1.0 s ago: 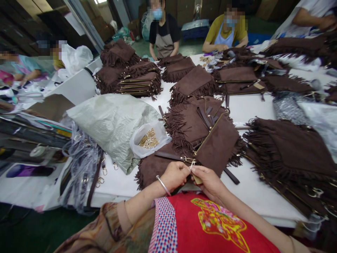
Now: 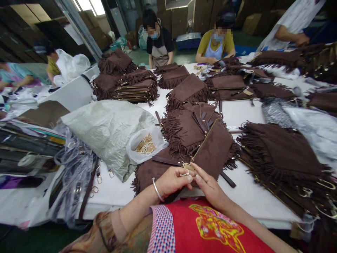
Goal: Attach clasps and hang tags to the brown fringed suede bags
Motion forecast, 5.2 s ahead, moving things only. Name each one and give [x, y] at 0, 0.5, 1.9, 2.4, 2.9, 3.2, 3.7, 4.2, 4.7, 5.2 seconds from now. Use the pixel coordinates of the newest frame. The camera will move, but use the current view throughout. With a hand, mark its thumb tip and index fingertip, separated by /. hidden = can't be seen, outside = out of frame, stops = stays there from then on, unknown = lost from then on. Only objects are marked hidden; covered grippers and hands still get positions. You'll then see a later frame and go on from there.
brown fringed suede bag: [216, 148] [216, 148] hidden hidden [285, 152] stops
kraft paper hang tag with string: hidden hidden hidden hidden [145, 146] [136, 146] [186, 165] [193, 175] [210, 154] [217, 143]
left hand: [195, 179]/[197, 181] [194, 180]/[197, 171] [147, 146]/[148, 145] [151, 140]/[148, 142] [144, 142]/[144, 145] [134, 136]/[137, 142] [193, 156]/[189, 156] [201, 182]/[194, 172] [210, 152]/[204, 154] [217, 141]/[214, 137]
right hand: [195, 177]/[190, 165] [194, 175]/[191, 175] unknown

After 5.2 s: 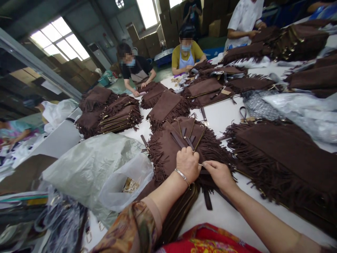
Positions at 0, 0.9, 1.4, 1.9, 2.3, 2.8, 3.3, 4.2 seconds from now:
kraft paper hang tag with string: [202, 166] [195, 165] [197, 165] [196, 164] [193, 166] [192, 167] [191, 165] [195, 168]
left hand: [201, 164]/[196, 159] [193, 163]/[190, 161] [188, 163]/[188, 163] [190, 161]/[189, 162] [188, 161]/[189, 162] [187, 161]/[188, 162] [190, 169]/[191, 169] [181, 155]/[184, 158]
right hand: [204, 163]/[201, 164] [198, 165]/[195, 165] [199, 164]/[197, 160] [197, 163]/[197, 164] [194, 166]/[193, 168] [193, 168]/[193, 169] unknown

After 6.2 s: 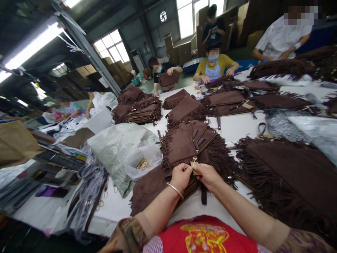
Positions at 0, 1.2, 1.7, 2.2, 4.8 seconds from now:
brown fringed suede bag: [179, 146] [178, 148] [222, 156] [283, 169] [283, 169]
kraft paper hang tag with string: [195, 169] [204, 182] hidden hidden hidden
left hand: [193, 167]/[191, 170] [207, 201]/[210, 207] [176, 182]/[180, 186] [186, 168]/[185, 155] [146, 157]/[145, 158]
right hand: [192, 167]/[193, 169] [191, 154]/[191, 157] unknown

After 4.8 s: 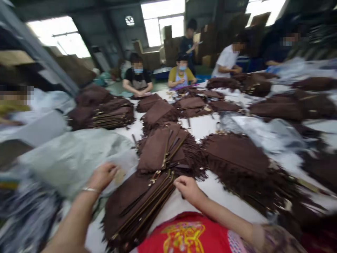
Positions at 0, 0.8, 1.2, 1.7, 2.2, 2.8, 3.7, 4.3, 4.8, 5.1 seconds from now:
kraft paper hang tag with string: [119, 176] [159, 186] [170, 191] [172, 196] [165, 188] [161, 175] [163, 174] [161, 173] stops
left hand: [121, 164]/[120, 166] [162, 171]/[160, 177] [170, 193]/[171, 192] [170, 197]/[169, 201] [164, 189]/[167, 190] [158, 176]/[156, 173] [158, 172]/[158, 171] [160, 174]/[159, 172] [160, 171]/[158, 171] [160, 170]/[158, 170]
right hand: [176, 183]/[174, 188] [163, 189]/[156, 186] [174, 190]/[170, 192] [178, 200]/[168, 187] [165, 188]/[163, 188] [164, 174]/[164, 177] [164, 173]/[164, 178] [160, 172]/[164, 175] [162, 171]/[164, 173] [161, 170]/[163, 172]

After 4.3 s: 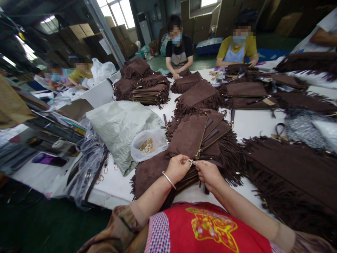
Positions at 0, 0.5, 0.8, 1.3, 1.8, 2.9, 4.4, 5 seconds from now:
kraft paper hang tag with string: [193, 163] [194, 163] [195, 162] [194, 162] [196, 162] [191, 181] [190, 170] [196, 179]
left hand: [191, 163]/[190, 161] [193, 161]/[190, 160] [195, 160]/[191, 159] [192, 165]/[195, 161] [192, 156]/[192, 161] [192, 175]/[188, 178] unknown
right hand: [193, 162]/[196, 167] [196, 163]/[197, 165] [197, 161]/[197, 163] [193, 161]/[192, 162] [196, 164]/[192, 162] [190, 174]/[188, 174] [190, 174]/[191, 174] [196, 177]/[196, 179]

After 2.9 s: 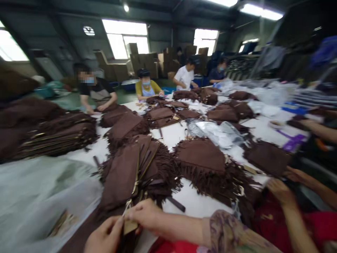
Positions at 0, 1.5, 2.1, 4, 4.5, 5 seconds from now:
brown fringed suede bag: [121, 176] [120, 176] [120, 179] hidden [203, 153] [203, 153]
brown fringed suede bag: hidden hidden hidden [119, 164] [125, 156] [123, 158]
kraft paper hang tag with string: [130, 226] [127, 213] [134, 219] hidden hidden hidden
right hand: [128, 217]/[127, 219] [128, 219]/[130, 217] [133, 216]/[135, 218] unknown

